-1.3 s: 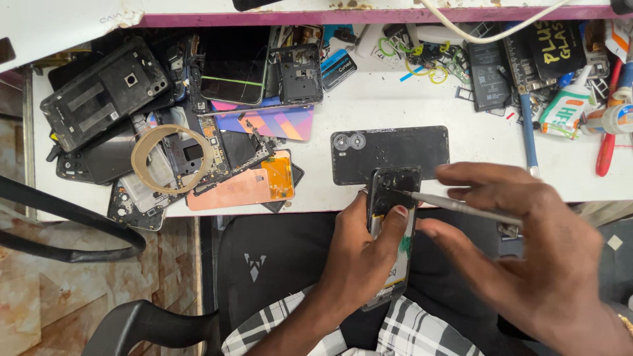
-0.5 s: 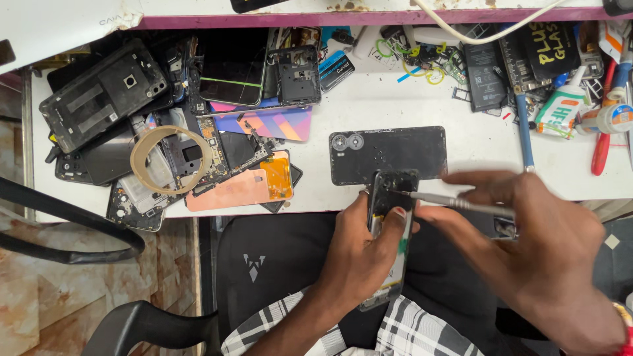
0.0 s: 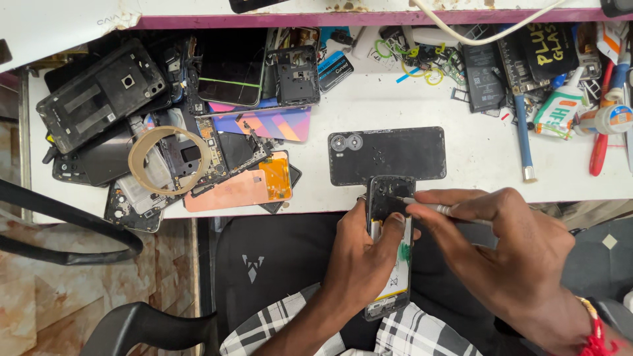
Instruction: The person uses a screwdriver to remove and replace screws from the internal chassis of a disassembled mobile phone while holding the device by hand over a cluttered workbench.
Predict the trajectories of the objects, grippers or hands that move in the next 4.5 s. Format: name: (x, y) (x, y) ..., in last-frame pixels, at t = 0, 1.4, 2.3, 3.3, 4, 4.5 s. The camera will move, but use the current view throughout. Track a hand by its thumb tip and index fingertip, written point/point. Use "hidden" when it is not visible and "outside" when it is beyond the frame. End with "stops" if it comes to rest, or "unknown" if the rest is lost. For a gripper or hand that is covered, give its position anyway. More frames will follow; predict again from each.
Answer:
opened phone with exposed white battery: (392, 247) (358, 227) (358, 197) stops
silver screwdriver with pink cap: (447, 211) (460, 160) (465, 216) (460, 213) stops
left hand: (399, 218)/(408, 213) (362, 192)/(375, 185) (355, 162)/(372, 147) stops
right hand: (421, 211)/(464, 211) (463, 152)/(474, 150) (464, 204)/(468, 201) (455, 194)/(462, 200) (460, 207)/(464, 199) (466, 201)/(469, 194)

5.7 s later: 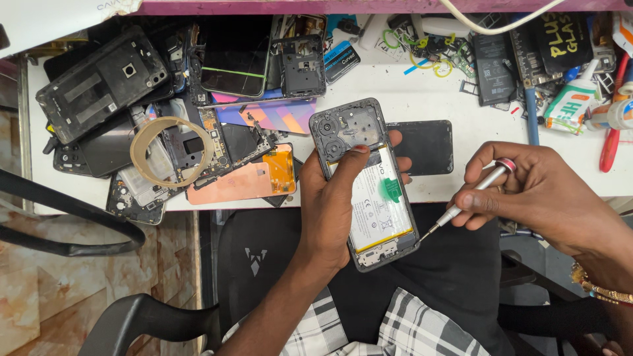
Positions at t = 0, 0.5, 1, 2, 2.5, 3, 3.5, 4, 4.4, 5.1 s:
opened phone with exposed white battery: (365, 184) (362, 184) (361, 183) (361, 183) (361, 182) (353, 180) (338, 177) (336, 179) (329, 179) (329, 182)
silver screwdriver with pink cap: (465, 202) (467, 200) (469, 199) (469, 198) (470, 198) (469, 219) (454, 223) (446, 221) (446, 207) (454, 154)
left hand: (362, 146)/(380, 134) (358, 148)/(376, 135) (358, 148)/(374, 135) (357, 147)/(373, 133) (357, 146)/(372, 132) (349, 142)/(363, 130) (332, 139)/(344, 130) (331, 141)/(341, 132) (322, 142)/(332, 130) (321, 145)/(332, 132)
right hand: (466, 192)/(470, 186) (470, 201)/(477, 187) (470, 202)/(476, 185) (468, 201)/(475, 183) (472, 203)/(477, 188) (460, 229)/(468, 223) (438, 238)/(460, 223) (426, 244)/(450, 211) (439, 207)/(463, 205) (449, 157)/(453, 151)

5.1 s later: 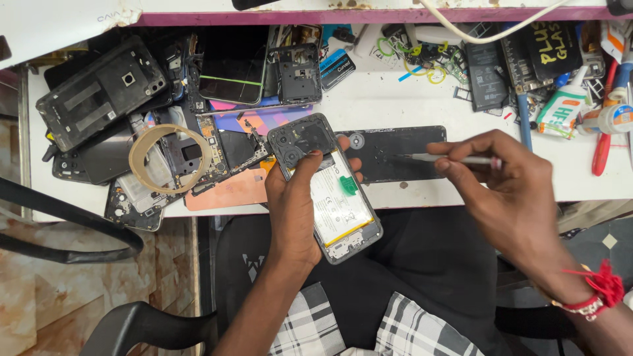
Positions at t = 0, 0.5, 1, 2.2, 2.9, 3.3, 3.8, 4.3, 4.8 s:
opened phone with exposed white battery: (325, 188) (335, 191) (344, 179) (355, 179) (356, 179) (356, 179) (365, 181) (377, 195) (382, 179)
silver screwdriver with pink cap: (450, 159) (434, 150) (464, 207) (448, 214) (446, 213) (448, 212) (450, 209) (454, 214) (470, 208)
left hand: (317, 151)/(328, 138) (327, 154)/(335, 142) (338, 141)/(348, 128) (354, 142)/(364, 128) (355, 143)/(367, 129) (355, 143)/(367, 129) (352, 148)/(377, 131) (378, 220)/(393, 162) (402, 262)/(395, 157)
right hand: (446, 162)/(450, 157) (431, 154)/(436, 149) (464, 199)/(467, 198) (448, 207)/(454, 198) (450, 210)/(454, 201) (448, 205)/(452, 200) (451, 197)/(457, 194) (456, 200)/(462, 198) (477, 193)/(486, 192)

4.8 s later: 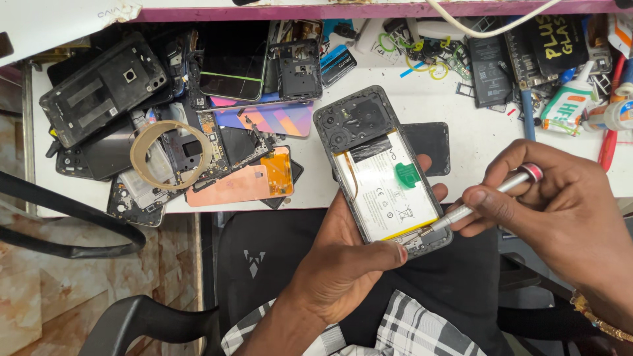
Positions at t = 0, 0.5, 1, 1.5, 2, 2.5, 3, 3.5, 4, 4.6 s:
opened phone with exposed white battery: (383, 176) (370, 166) (366, 167) (357, 156) (350, 157) (346, 157) (316, 151) (314, 150) (344, 146) (362, 146)
silver screwdriver with pink cap: (472, 206) (505, 219) (488, 232) (459, 245) (452, 246) (442, 227) (475, 152) (433, 147) (448, 191) (441, 195)
left hand: (402, 259)/(395, 154) (394, 247)/(379, 144) (397, 242)/(374, 146) (386, 232)/(369, 142) (375, 228)/(361, 143) (368, 230)/(355, 143) (346, 209)/(329, 131) (343, 203)/(327, 134) (356, 194)/(354, 129) (374, 205)/(377, 131)
right hand: (479, 191)/(489, 190) (506, 206)/(524, 205) (484, 232)/(495, 223) (443, 269)/(473, 246) (448, 270)/(461, 249) (417, 232)/(451, 215) (473, 150)/(489, 146) (439, 152)/(439, 147) (469, 183)/(461, 177) (461, 188)/(457, 179)

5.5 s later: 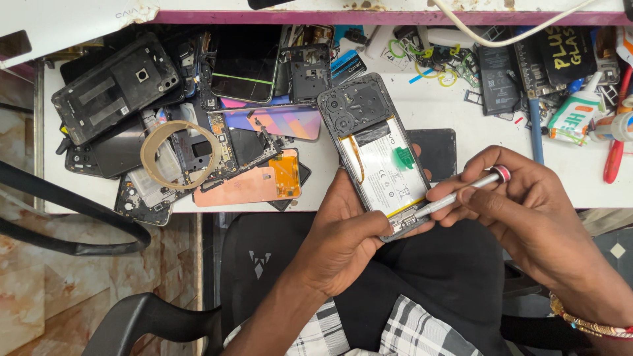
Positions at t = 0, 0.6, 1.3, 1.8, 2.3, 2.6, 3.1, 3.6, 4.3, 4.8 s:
opened phone with exposed white battery: (376, 158) (381, 162) (385, 162) (383, 163) (386, 162) (390, 165) (401, 173) (401, 174) (407, 176) (409, 175)
silver screwdriver with pink cap: (451, 200) (465, 193) (465, 199) (457, 202) (458, 205) (462, 205) (469, 206) (472, 204) (474, 199) (478, 194)
left hand: (391, 223)/(389, 141) (389, 220)/(391, 142) (387, 227)/(393, 141) (387, 210)/(399, 143) (392, 209)/(401, 145) (401, 222)/(405, 152) (408, 233)/(417, 159) (401, 229)/(415, 160) (408, 232)/(420, 160) (426, 244)/(423, 166)
right hand: (470, 192)/(463, 182) (487, 186)/(485, 177) (484, 195)/(482, 185) (478, 192)/(473, 186) (478, 195)/(472, 186) (482, 195)/(475, 187) (491, 198)/(487, 188) (494, 195)/(492, 183) (496, 189)/(493, 180) (505, 181)/(500, 177)

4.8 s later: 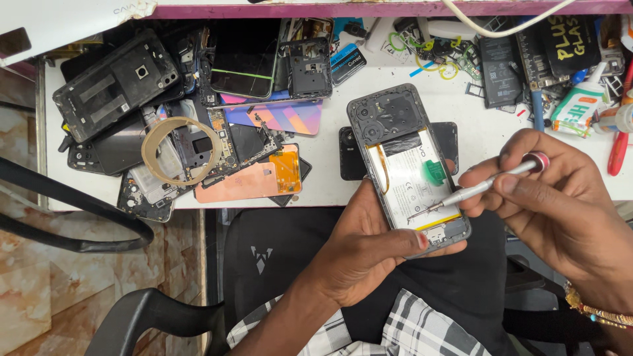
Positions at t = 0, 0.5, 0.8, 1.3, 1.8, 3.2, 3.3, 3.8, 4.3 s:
opened phone with exposed white battery: (408, 170) (409, 169) (408, 169) (403, 164) (401, 163) (394, 157) (395, 157) (393, 157) (385, 155)
silver screwdriver with pink cap: (479, 189) (482, 193) (486, 196) (494, 195) (494, 195) (479, 205) stops
left hand: (426, 239)/(423, 161) (427, 237)/(423, 160) (439, 246)/(424, 160) (439, 245)/(422, 155) (434, 236)/(418, 151) (406, 230)/(406, 147) (405, 230)/(406, 148) (407, 229)/(404, 146) (407, 221)/(395, 145)
right hand: (507, 175)/(501, 171) (507, 185)/(502, 178) (517, 184)/(514, 172) (524, 191)/(531, 172) (526, 190)/(528, 171) (499, 199)/(493, 189) (499, 198)/(490, 190) (494, 199)/(493, 194) (492, 200)/(492, 195)

